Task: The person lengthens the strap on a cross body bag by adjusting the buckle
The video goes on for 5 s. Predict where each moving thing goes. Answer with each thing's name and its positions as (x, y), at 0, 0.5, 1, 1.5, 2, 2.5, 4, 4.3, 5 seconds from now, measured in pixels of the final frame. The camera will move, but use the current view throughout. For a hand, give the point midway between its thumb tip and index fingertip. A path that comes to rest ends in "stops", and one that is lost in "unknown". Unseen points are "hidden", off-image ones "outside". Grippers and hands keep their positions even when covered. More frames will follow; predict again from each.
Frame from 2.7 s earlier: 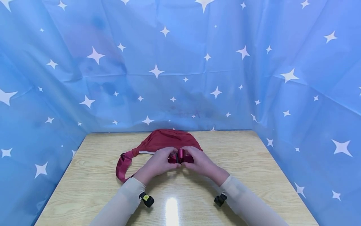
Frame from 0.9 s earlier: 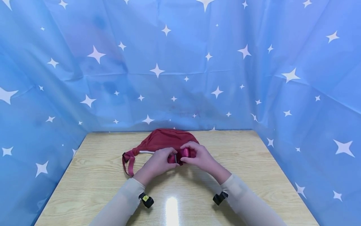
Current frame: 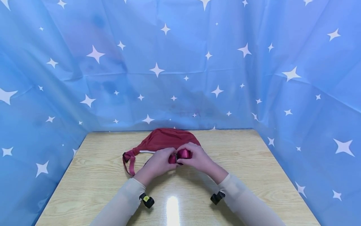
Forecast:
left hand: (182, 161) (181, 160) (182, 159) (181, 159) (179, 158) (179, 158) (177, 157) stops
right hand: (182, 156) (186, 153) (192, 157) (192, 158) (197, 158) (190, 159) (186, 156) (187, 156) (199, 153)

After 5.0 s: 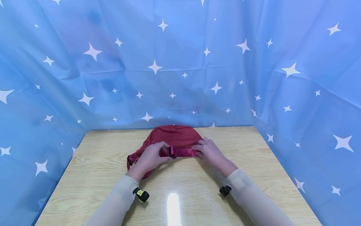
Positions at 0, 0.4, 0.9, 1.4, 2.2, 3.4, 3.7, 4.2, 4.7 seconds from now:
right hand: (198, 151) (186, 153) (184, 153) (192, 150) (198, 148) (176, 153) stops

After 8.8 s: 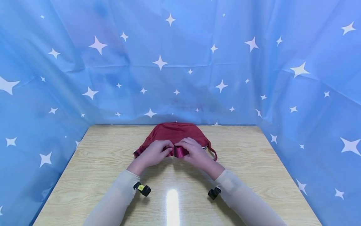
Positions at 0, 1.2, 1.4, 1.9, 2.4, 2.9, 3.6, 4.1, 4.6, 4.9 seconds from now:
right hand: (180, 152) (182, 152) (183, 152) (179, 151) (182, 148) (183, 147) (178, 149) (184, 145) (177, 149) (183, 144)

